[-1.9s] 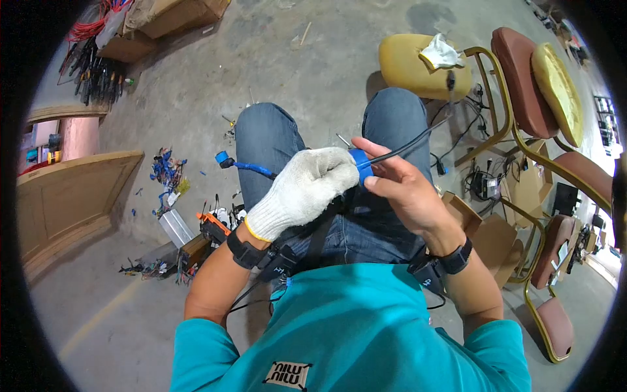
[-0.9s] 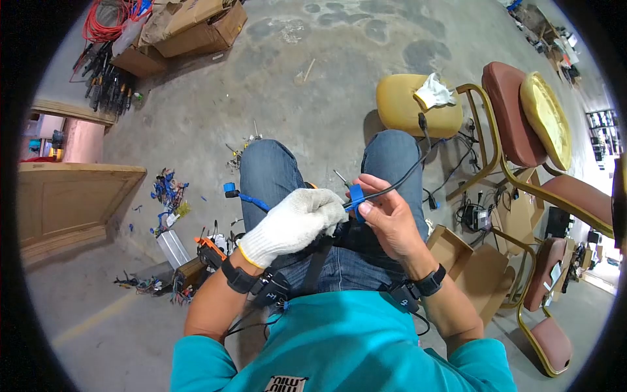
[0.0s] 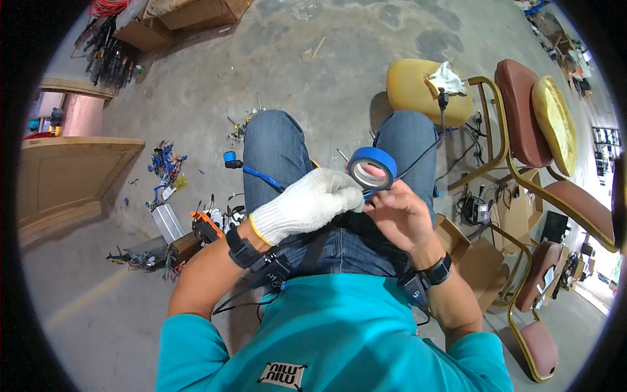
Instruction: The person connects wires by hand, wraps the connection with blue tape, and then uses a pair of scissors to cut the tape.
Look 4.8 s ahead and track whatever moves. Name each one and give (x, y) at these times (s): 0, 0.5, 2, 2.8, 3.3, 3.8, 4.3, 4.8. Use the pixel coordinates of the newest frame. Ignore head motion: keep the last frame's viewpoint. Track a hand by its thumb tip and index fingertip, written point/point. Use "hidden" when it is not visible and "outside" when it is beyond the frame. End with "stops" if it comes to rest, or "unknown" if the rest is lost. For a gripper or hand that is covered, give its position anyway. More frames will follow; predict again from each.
roll of blue tape: (372, 169) (378, 187) (357, 173) (378, 170) (379, 172) (377, 182) (374, 176) (369, 169)
black cable with blue-taped connector: (366, 196) (358, 175) (363, 186) (359, 190) (352, 180) (357, 184) (360, 163) (366, 149)
left hand: (360, 198)/(362, 204) (350, 184)/(352, 178) (354, 188)/(349, 203) (367, 195)/(365, 189) (363, 185)/(361, 168) (357, 189)/(355, 184) (360, 164)/(357, 168) (359, 152)/(358, 164)
right hand: (387, 193)/(364, 165) (388, 180)/(373, 179) (383, 180)/(365, 172) (403, 151)/(382, 156) (401, 146)/(406, 160) (365, 154)/(375, 186) (372, 159)/(372, 184) (372, 182)/(370, 185)

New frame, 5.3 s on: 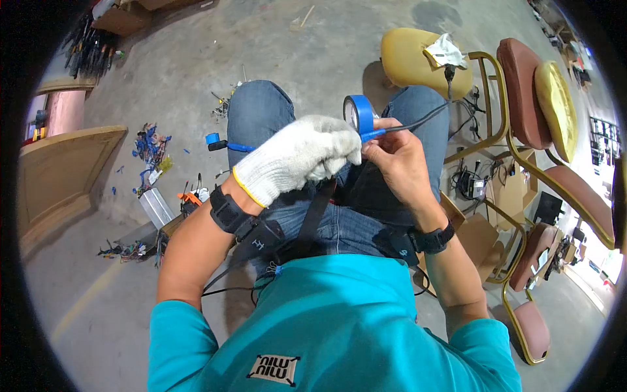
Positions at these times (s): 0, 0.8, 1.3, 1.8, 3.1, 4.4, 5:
roll of blue tape: (359, 115) (392, 160) (382, 160) (384, 164) (366, 127) (355, 137) (357, 131)
black cable with blue-taped connector: (364, 137) (367, 145) (362, 143) (367, 145) (369, 152) (359, 164) (360, 162)
left hand: (357, 139)/(352, 159) (366, 150)/(362, 153) (354, 151)/(350, 152) (357, 151)/(356, 152) (364, 143)/(363, 159) (363, 147)/(361, 136) (364, 155)/(367, 119)
right hand: (361, 147)/(359, 135) (389, 121)/(377, 115) (383, 131)/(377, 144) (381, 142)/(381, 164) (384, 137)/(378, 138) (371, 165)/(373, 166) (369, 163)/(375, 166)

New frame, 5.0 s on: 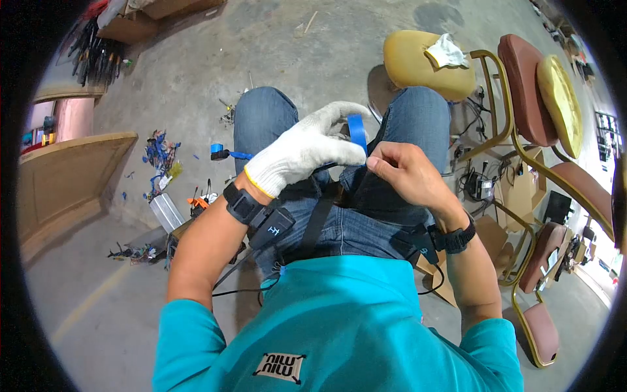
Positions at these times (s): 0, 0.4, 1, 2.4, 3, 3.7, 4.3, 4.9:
roll of blue tape: (357, 133) (369, 157) (355, 153) (343, 129) (342, 133) (342, 137) (329, 130) (326, 126)
black cable with blue-taped connector: (361, 164) (351, 150) (355, 150) (359, 154) (367, 157) (347, 150) (340, 156) (336, 158)
left hand: (362, 156)/(366, 121) (368, 180)/(376, 132) (356, 178)/(356, 137) (356, 161)/(357, 121) (344, 197)/(370, 176) (351, 163)/(342, 125) (335, 131)/(339, 116) (333, 139)/(339, 120)
right hand: (369, 164)/(376, 168) (369, 151)/(373, 161) (368, 148)/(374, 161) (361, 155)/(372, 168) (363, 145)/(367, 162) (359, 146)/(366, 163) (354, 154)/(354, 163) (346, 158)/(348, 167)

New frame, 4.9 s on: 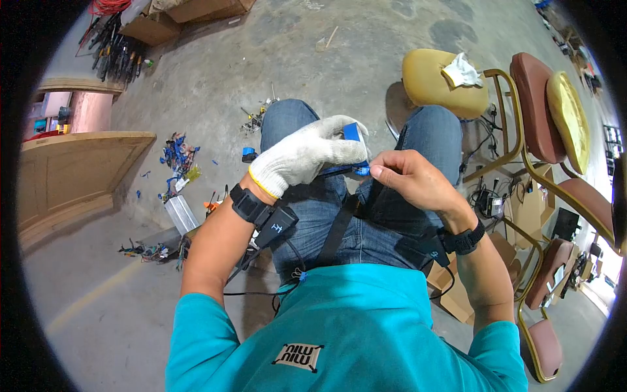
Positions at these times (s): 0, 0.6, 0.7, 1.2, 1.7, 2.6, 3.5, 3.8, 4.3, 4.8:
roll of blue tape: (354, 140) (360, 174) (359, 190) (367, 179) (367, 185) (371, 177) (357, 145) (360, 203) (356, 202) (361, 185)
black cable with blue-taped connector: (362, 171) (350, 164) (276, 161) (370, 157) (378, 163) (363, 170) (375, 172) (279, 163) (373, 175) (366, 173)
left hand: (360, 152)/(365, 136) (363, 200)/(375, 144) (357, 196)/(381, 158) (355, 163)/(360, 148) (370, 172)/(374, 155) (369, 169)/(379, 162) (370, 179)/(372, 128) (365, 205)/(391, 162) (355, 190)/(367, 184) (367, 193)/(371, 167)
right hand: (371, 171)/(372, 180) (377, 159)/(381, 173) (378, 156)/(382, 169) (383, 156)/(392, 164) (383, 162)/(390, 170) (382, 168)/(387, 174) (383, 170)/(393, 178) (384, 166)/(392, 176) (379, 173)/(386, 176) (380, 171)/(386, 186)

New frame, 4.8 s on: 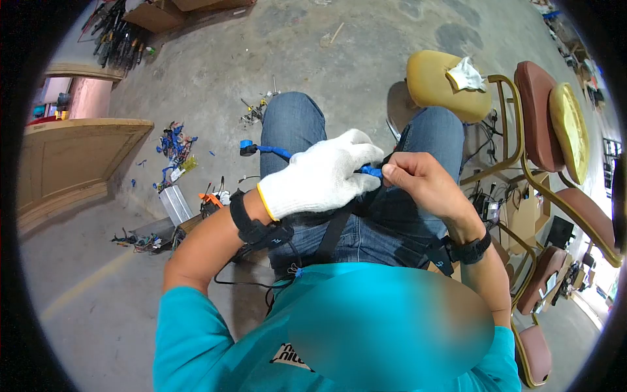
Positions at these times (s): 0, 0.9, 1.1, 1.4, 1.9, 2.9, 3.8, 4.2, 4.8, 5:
roll of blue tape: (364, 182) (372, 154) (374, 158) (377, 163) (372, 174) (373, 174) (384, 163) (388, 147) (398, 177) (395, 177)
black cable with blue-taped connector: (369, 171) (377, 174) (378, 172) (374, 176) (373, 176) (381, 193) (399, 182) (391, 176) (394, 154) (399, 165)
left hand: (369, 190)/(374, 165) (361, 180)/(362, 150) (358, 179)/(367, 158) (359, 180)/(368, 162) (362, 182)/(357, 175) (374, 200)/(365, 216) (384, 192)/(385, 198) (387, 183)/(385, 193) (388, 159)/(381, 173) (391, 170)/(383, 182)
right hand: (384, 169)/(388, 184) (385, 172)/(395, 192) (386, 170)/(393, 189) (380, 176)/(387, 195) (378, 184)/(385, 193) (386, 200)/(385, 194) (384, 163)/(403, 176) (390, 161)/(397, 162) (416, 202)/(403, 190) (412, 198)/(401, 188)

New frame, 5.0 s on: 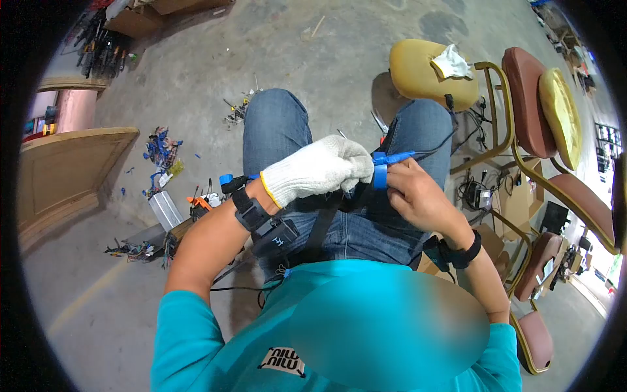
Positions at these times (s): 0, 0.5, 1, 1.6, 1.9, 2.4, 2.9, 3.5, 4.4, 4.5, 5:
roll of blue tape: (379, 171) (377, 169) (373, 172) (370, 155) (371, 155) (371, 156) (375, 177) (366, 137) (373, 181) (371, 185) (375, 159)
black cable with blue-taped connector: (381, 160) (379, 158) (374, 168) (371, 164) (368, 162) (368, 163) (374, 166) (373, 164) (368, 157) (370, 159) (374, 168)
left hand: (372, 165)/(366, 178) (371, 169)/(362, 183) (370, 176)/(361, 188) (366, 163)/(359, 181) (361, 166)/(357, 171) (353, 168)/(352, 167) (359, 172)/(356, 172) (361, 170)/(354, 173) (357, 157)/(356, 161) (357, 159)/(356, 163) (363, 165)/(358, 168)
right hand: (397, 193)/(386, 183) (384, 162)/(381, 171) (380, 175)/(379, 160) (388, 170)/(376, 159) (388, 172)/(379, 160) (380, 170)/(380, 160) (373, 146)/(380, 181) (371, 149)/(372, 157) (386, 154)/(384, 157) (382, 165)/(382, 162) (369, 187)/(374, 174)

